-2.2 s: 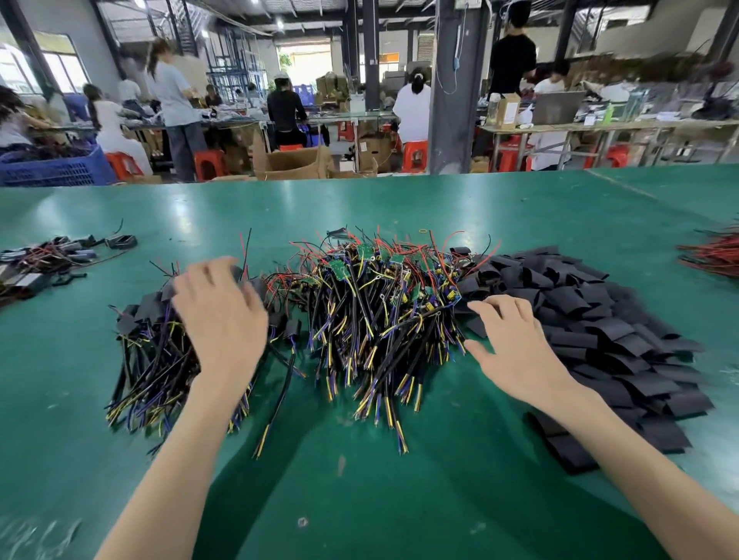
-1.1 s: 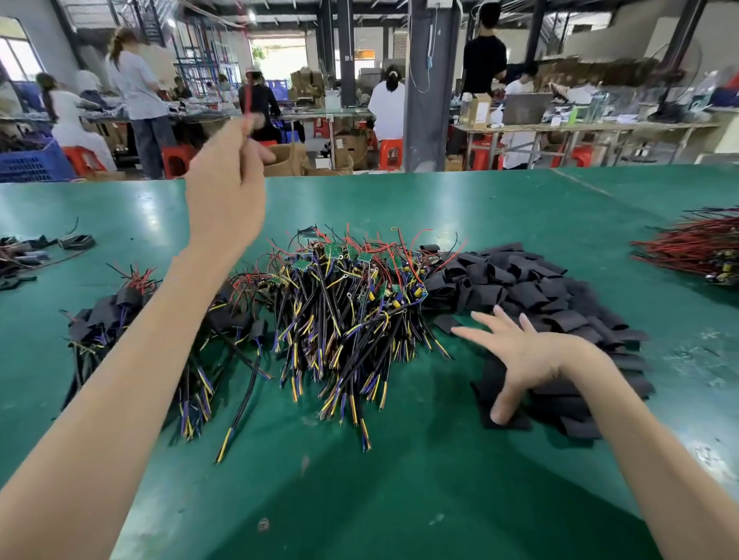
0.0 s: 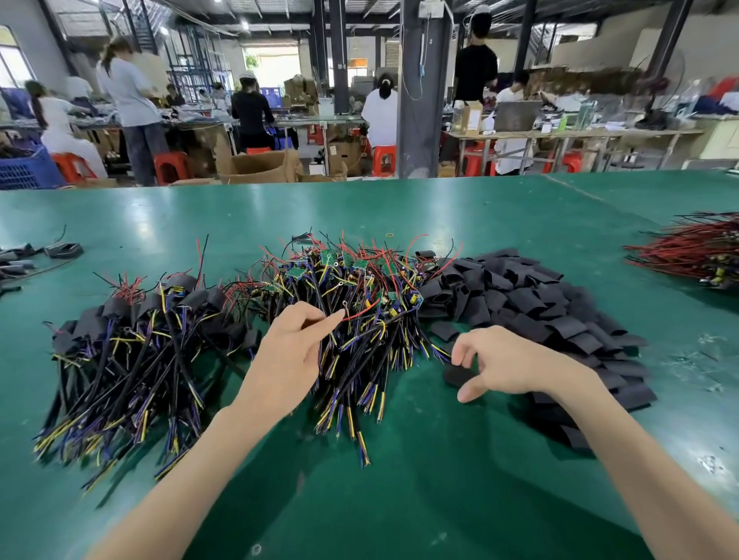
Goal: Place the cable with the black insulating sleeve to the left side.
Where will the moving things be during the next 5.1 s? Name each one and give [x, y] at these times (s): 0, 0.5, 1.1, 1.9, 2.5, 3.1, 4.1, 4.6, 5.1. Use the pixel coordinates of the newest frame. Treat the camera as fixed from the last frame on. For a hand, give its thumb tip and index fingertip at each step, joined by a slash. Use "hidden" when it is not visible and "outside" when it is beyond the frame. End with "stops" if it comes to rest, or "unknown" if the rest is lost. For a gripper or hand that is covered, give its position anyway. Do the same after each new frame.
black cable bundle with red lead and circuit board: [294, 344] [306, 356] [301, 352] [317, 354] [339, 359] [329, 355] [351, 354] stops
black insulating sleeve: [458, 374] [435, 326] [430, 324] [434, 324] [400, 358] [410, 344] [396, 353] [396, 352] [389, 356]
left hand: [304, 340]/[334, 311] [336, 332]/[352, 311] [324, 329]/[344, 310] [327, 330]/[358, 320] [372, 358]/[385, 331] [354, 353]/[342, 352] [370, 359]/[375, 344] [361, 354]/[366, 348] [364, 357]/[367, 350]
right hand: [454, 398]/[449, 363] [422, 346]/[422, 315] [418, 345]/[420, 312] [425, 345]/[422, 307] [390, 377]/[385, 339] [407, 357]/[400, 333] [388, 365]/[378, 338] [390, 361]/[381, 333] [388, 369]/[379, 342]

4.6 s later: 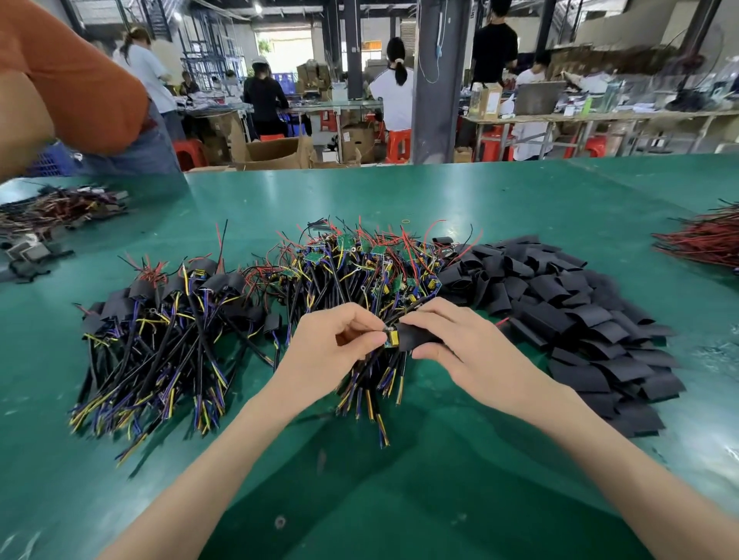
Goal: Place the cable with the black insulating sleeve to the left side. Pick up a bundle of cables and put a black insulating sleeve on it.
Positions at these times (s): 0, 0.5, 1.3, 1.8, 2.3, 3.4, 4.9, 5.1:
black cable bundle with red lead and circuit board: [372, 338] [369, 340] [316, 301] [168, 316] [171, 328] [171, 328] hidden hidden
black insulating sleeve: [416, 337] [408, 341] [367, 289] [191, 277] stops
black cable bundle with red lead and circuit board: hidden hidden hidden hidden hidden [291, 281] [294, 184] [262, 111]
black insulating sleeve: hidden hidden hidden hidden hidden [469, 340] [474, 326] [483, 314]
left hand: [381, 338]/[386, 332] [384, 341]/[387, 334] [338, 297]/[341, 279] [188, 304]/[166, 293] [254, 316]/[260, 303] [290, 256]/[292, 256] [300, 144]/[298, 108] [261, 119]/[292, 77]
right hand: [410, 345]/[401, 318] [408, 353]/[398, 326] [407, 336]/[409, 270] [468, 325]/[481, 278] [467, 326]/[475, 289] [469, 352]/[452, 326] [476, 334]/[458, 317] [480, 323]/[461, 306]

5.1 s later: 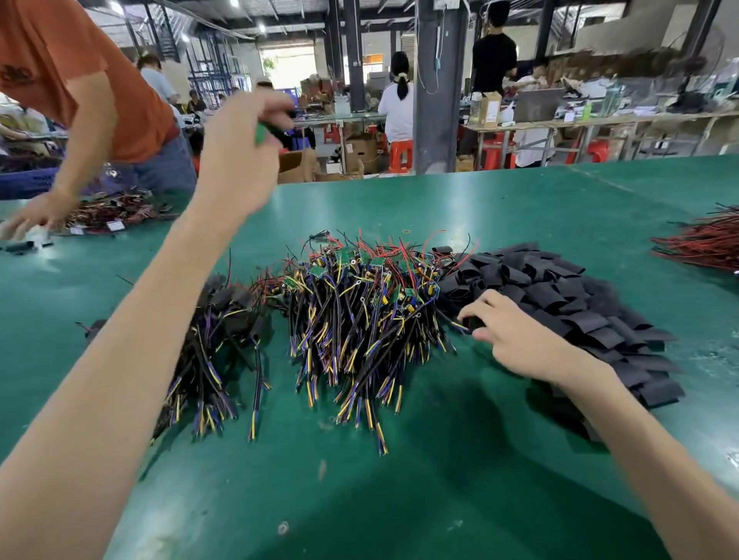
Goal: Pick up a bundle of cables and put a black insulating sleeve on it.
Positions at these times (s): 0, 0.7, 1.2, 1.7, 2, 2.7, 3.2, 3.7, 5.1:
black cable bundle with red lead and circuit board: [261, 136] [301, 324] [302, 323] [303, 323] [308, 327] [325, 333] [359, 351] [365, 354] [366, 351]
black insulating sleeve: hidden [473, 303] [488, 287] [434, 322] [433, 320] [427, 335] [416, 348] [416, 350] [408, 351]
black insulating sleeve: [475, 323] [469, 350] [465, 371] [465, 371] [465, 371] hidden hidden hidden hidden
left hand: [260, 144]/[289, 104] [339, 312]/[340, 314] [338, 312]/[340, 314] [339, 306]/[343, 306] [344, 310]/[348, 311] [363, 323]/[372, 313] [389, 356]/[386, 318] [368, 342]/[367, 347] [385, 354]/[380, 340]
right hand: [476, 332]/[458, 315] [465, 313]/[461, 291] [475, 291]/[479, 271] [422, 338]/[421, 308] [423, 337]/[418, 305] [417, 350]/[413, 319] [406, 357]/[399, 331] [405, 360]/[398, 335] [402, 365]/[396, 334]

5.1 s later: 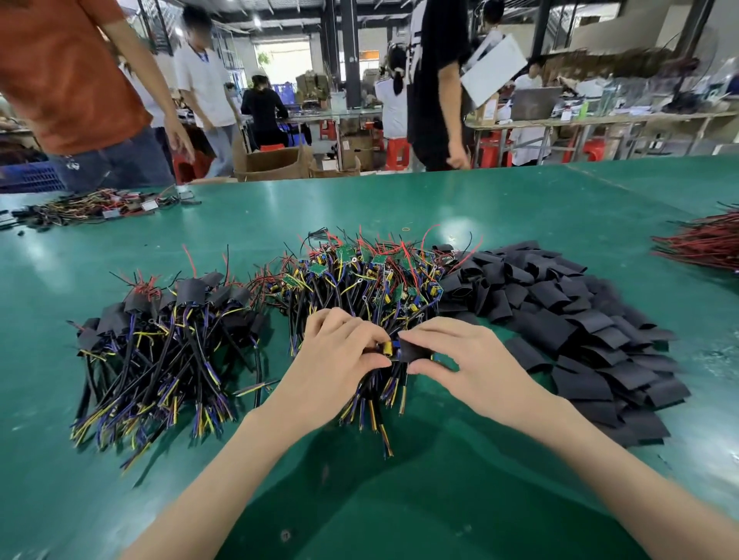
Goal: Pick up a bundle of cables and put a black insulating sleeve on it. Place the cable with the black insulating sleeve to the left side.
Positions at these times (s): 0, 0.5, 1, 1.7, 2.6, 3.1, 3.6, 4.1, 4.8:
black cable bundle with red lead and circuit board: [369, 351] [375, 359] [366, 355] [359, 344] [196, 302] [188, 338] stops
black insulating sleeve: [412, 351] [412, 361] [389, 356] [382, 345] [224, 259] [216, 274] [209, 290] stops
black cable bundle with red lead and circuit board: hidden hidden hidden hidden hidden hidden hidden [321, 278] [327, 225]
black insulating sleeve: hidden hidden hidden hidden hidden [476, 367] [476, 362] [481, 334] [488, 304]
left hand: [389, 354]/[384, 339] [398, 368]/[389, 344] [389, 359]/[388, 338] [370, 353]/[379, 325] [198, 275]/[204, 258] [243, 305]/[246, 286] [291, 277]/[274, 277] [323, 258]/[289, 272] [323, 190]/[337, 181]
right hand: [406, 366]/[400, 334] [407, 372]/[396, 344] [399, 366]/[389, 342] [388, 364]/[379, 335] [454, 335]/[461, 291] [454, 384]/[453, 341] [471, 369]/[479, 357] [490, 342]/[488, 337] [495, 321]/[488, 307]

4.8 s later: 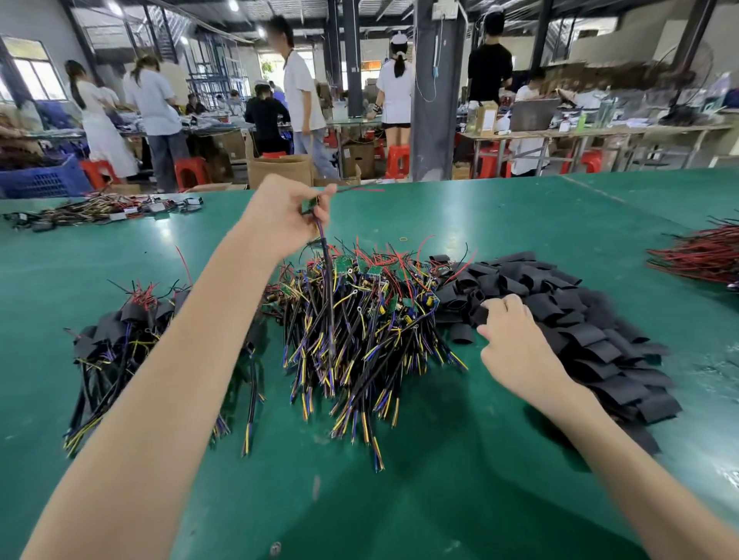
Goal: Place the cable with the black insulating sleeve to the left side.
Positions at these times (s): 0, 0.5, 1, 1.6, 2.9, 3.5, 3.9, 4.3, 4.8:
black cable bundle with red lead and circuit board: [322, 237] [304, 301] [295, 340] [318, 351] [361, 364] [361, 369] [362, 369] [363, 364] [356, 367]
black insulating sleeve: [482, 316] [451, 327] [439, 337] [421, 347] [408, 366] [411, 373] [409, 373] [409, 362] [397, 370]
left hand: [318, 203]/[333, 194] [343, 291]/[351, 282] [335, 330]/[345, 325] [344, 355]/[372, 330] [377, 368]/[375, 349] [377, 373]/[378, 358] [379, 374]/[379, 359] [365, 361]/[380, 333] [374, 365]/[383, 338]
right hand: [488, 334]/[481, 319] [441, 330]/[448, 313] [432, 351]/[426, 324] [422, 368]/[408, 335] [404, 382]/[393, 351] [403, 384]/[385, 357] [402, 383]/[384, 351] [403, 376]/[388, 339] [394, 383]/[378, 344]

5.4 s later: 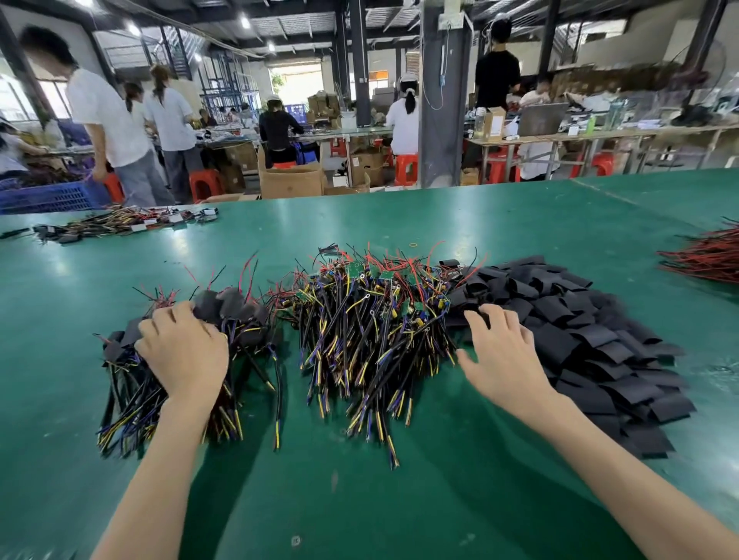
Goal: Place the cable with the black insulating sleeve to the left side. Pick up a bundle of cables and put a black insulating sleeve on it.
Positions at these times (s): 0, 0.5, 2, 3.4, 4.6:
black cable bundle with red lead and circuit board: hidden [336, 294] [328, 329] [322, 310] [361, 335]
black insulating sleeve: hidden hidden [474, 346] [456, 339] [448, 330]
left hand: [198, 332]/[184, 318] [350, 289]/[340, 279] [340, 333]/[344, 321] [329, 311]/[334, 299] [366, 335]/[378, 320]
right hand: [459, 345]/[469, 312] [502, 366]/[506, 340] [473, 356]/[472, 334] [455, 350]/[439, 322] [441, 346]/[433, 313]

